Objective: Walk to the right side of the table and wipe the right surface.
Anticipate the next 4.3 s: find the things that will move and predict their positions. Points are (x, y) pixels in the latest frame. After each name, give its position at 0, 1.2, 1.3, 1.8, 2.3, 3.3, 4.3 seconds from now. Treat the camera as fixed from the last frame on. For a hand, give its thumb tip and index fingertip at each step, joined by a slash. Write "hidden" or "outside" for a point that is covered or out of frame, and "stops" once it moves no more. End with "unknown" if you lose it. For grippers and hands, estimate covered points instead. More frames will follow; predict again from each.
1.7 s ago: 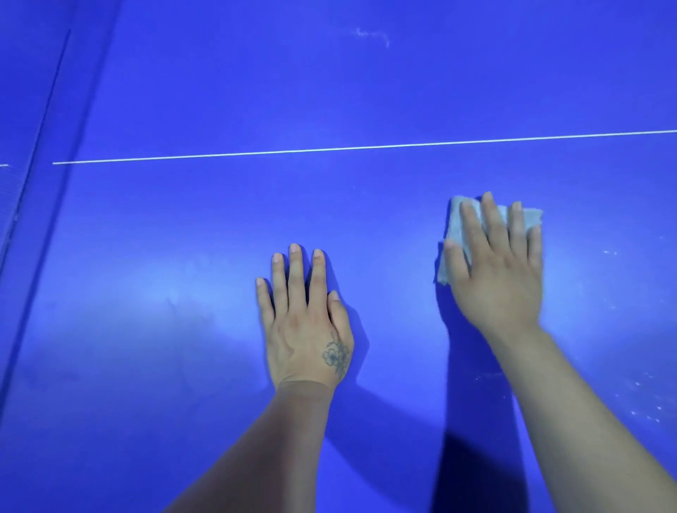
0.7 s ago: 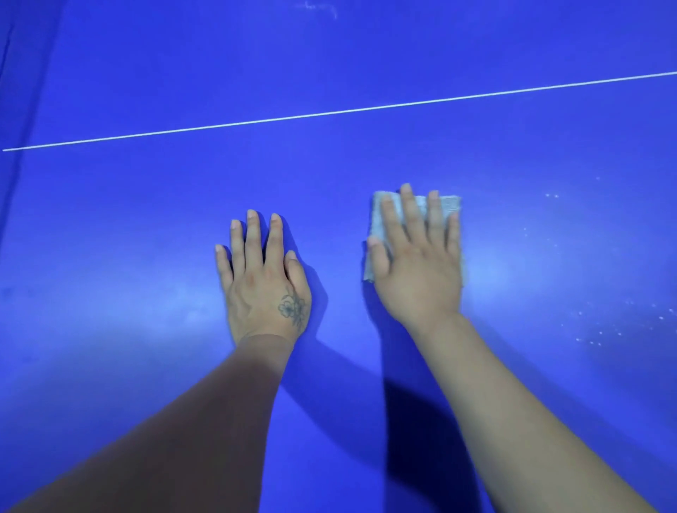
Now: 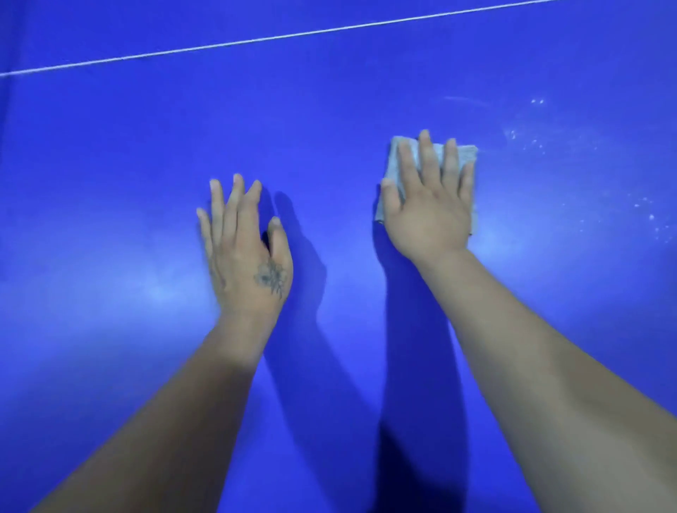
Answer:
folded gray cleaning cloth: (428, 185) (384, 363) (414, 407) (434, 341) (553, 509) (614, 387) (612, 269)
left hand: (266, 222)/(250, 190) (275, 287)/(254, 245) (275, 287)/(254, 246) (277, 289)/(256, 247) (276, 291)/(256, 247) (416, 275)/(384, 226) (420, 198)/(380, 162)
right hand: (390, 183)/(406, 146) (346, 371)/(354, 320) (376, 413)/(382, 360) (395, 337)/(416, 292) (509, 497)/(528, 440) (576, 381)/(599, 339) (574, 262)/(604, 226)

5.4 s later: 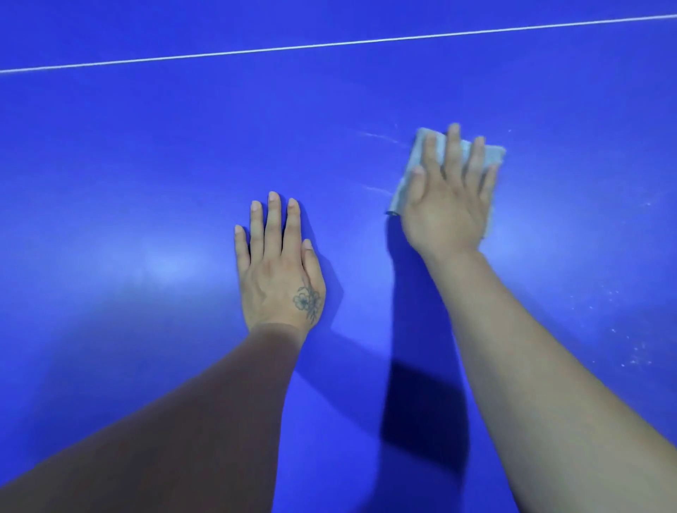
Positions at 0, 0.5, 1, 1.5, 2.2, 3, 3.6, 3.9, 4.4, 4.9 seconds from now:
folded gray cleaning cloth: (446, 181) (474, 256) (376, 126) (465, 182) (360, 195) (355, 217) (407, 206) (303, 268) (498, 350) (364, 442)
left hand: (299, 243)/(285, 203) (298, 244)/(279, 205) (297, 245)/(272, 205) (297, 246)/(275, 207) (297, 245)/(275, 208) (294, 244)/(275, 206) (233, 324)/(198, 284) (226, 323)/(203, 281) (225, 323)/(198, 281) (227, 328)/(203, 284)
right hand: (422, 170)/(436, 135) (442, 259)/(458, 214) (340, 132)/(349, 93) (434, 188)/(445, 146) (341, 218)/(323, 176) (323, 222)/(321, 185) (372, 197)/(392, 160) (269, 277)/(273, 235) (468, 341)/(489, 299) (328, 444)/(333, 392)

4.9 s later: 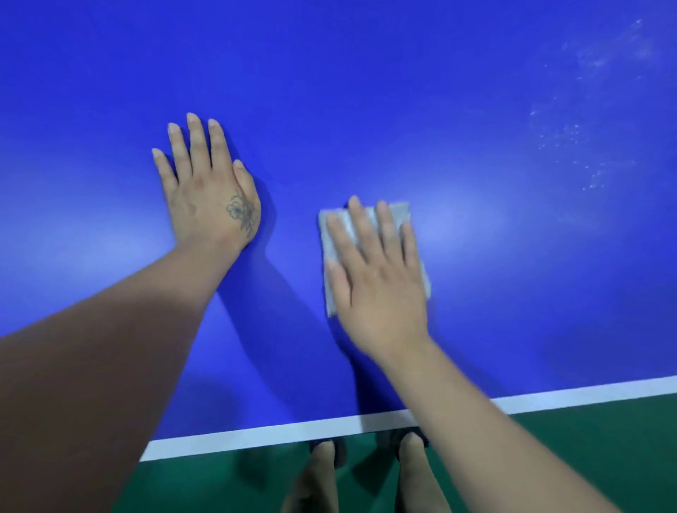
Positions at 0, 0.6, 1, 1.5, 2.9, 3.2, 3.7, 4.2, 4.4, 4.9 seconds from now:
folded gray cleaning cloth: (372, 257) (471, 238) (433, 354) (538, 250) (575, 247) (595, 146) (542, 192) (574, 60) (508, 72) (635, 106)
left hand: (234, 163)/(205, 122) (324, 202)/(304, 155) (386, 195)/(363, 148) (414, 194)/(390, 149) (452, 151)/(429, 114) (450, 153)/(427, 118) (439, 161)/(421, 121) stops
right hand: (339, 261)/(342, 217) (440, 231)/(455, 194) (398, 357)/(398, 310) (511, 238)/(530, 204) (551, 244)/(555, 204) (579, 133)/(589, 106) (517, 199)/(511, 159) (554, 44)/(566, 19) (485, 66)/(485, 37) (606, 98)/(628, 74)

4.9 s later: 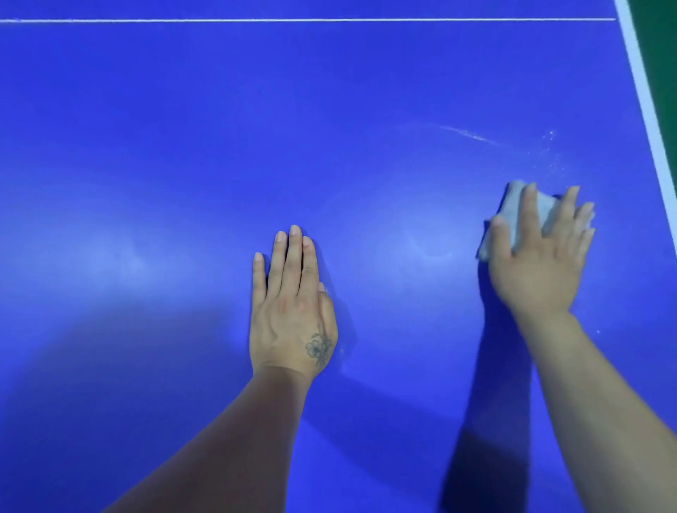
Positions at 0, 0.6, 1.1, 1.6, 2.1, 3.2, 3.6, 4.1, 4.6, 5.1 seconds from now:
folded gray cleaning cloth: (532, 232) (376, 168) (540, 187) (423, 95) (505, 121) (480, 100) (366, 157) (458, 201) (351, 352) (411, 266)
left hand: (312, 284)/(299, 239) (312, 286)/(299, 239) (299, 170)/(266, 136) (300, 159)/(267, 123) (300, 160)/(267, 124) (289, 161)/(266, 127) (287, 163)/(268, 125) (251, 250)/(231, 206) (231, 289)/(222, 244) (232, 290)/(221, 245)
right hand: (499, 222)/(530, 193) (335, 173)/(348, 134) (517, 179)/(545, 151) (386, 87)/(405, 56) (481, 113)/(501, 87) (456, 81)/(476, 61) (342, 149)/(347, 118) (434, 184)/(456, 154) (316, 351)/(329, 305) (383, 251)/(410, 218)

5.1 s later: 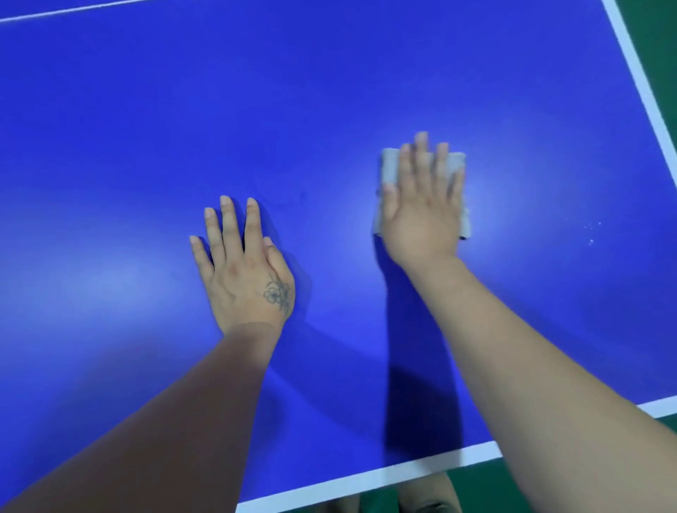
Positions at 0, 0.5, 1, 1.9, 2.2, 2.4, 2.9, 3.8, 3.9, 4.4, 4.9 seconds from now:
folded gray cleaning cloth: (422, 194) (469, 408) (475, 268) (558, 207) (559, 264) (589, 201) (467, 138) (504, 98) (533, 118) (577, 4) (477, 13)
left hand: (261, 242)/(242, 202) (267, 243)/(242, 207) (338, 258)/(308, 219) (463, 225)/(438, 180) (452, 224)/(416, 186) (450, 225)/(418, 189) (448, 228)/(417, 192) (451, 224)/(417, 192) (446, 188)/(416, 171) (449, 77)/(407, 52) (443, 79)/(407, 51)
right hand: (394, 182)/(413, 149) (437, 399)/(448, 352) (450, 258)/(467, 221) (534, 194)/(547, 161) (528, 264)/(529, 224) (563, 190)/(571, 159) (441, 143)/(435, 108) (476, 103)/(471, 67) (505, 127)/(497, 90) outside outside

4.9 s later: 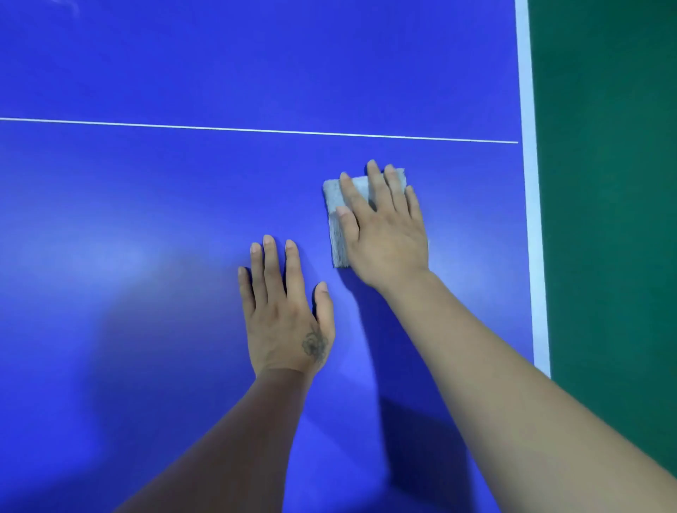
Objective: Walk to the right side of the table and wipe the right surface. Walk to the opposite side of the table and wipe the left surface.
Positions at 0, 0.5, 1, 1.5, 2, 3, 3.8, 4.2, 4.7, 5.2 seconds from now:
folded gray cleaning cloth: (372, 217) (430, 406) outside outside outside outside outside outside outside outside
left hand: (312, 283)/(280, 245) (300, 291)/(281, 245) (323, 363)/(315, 319) outside outside unknown
right hand: (347, 207)/(351, 175) (413, 406)/(412, 358) (405, 512)/(422, 467) outside outside outside outside outside unknown

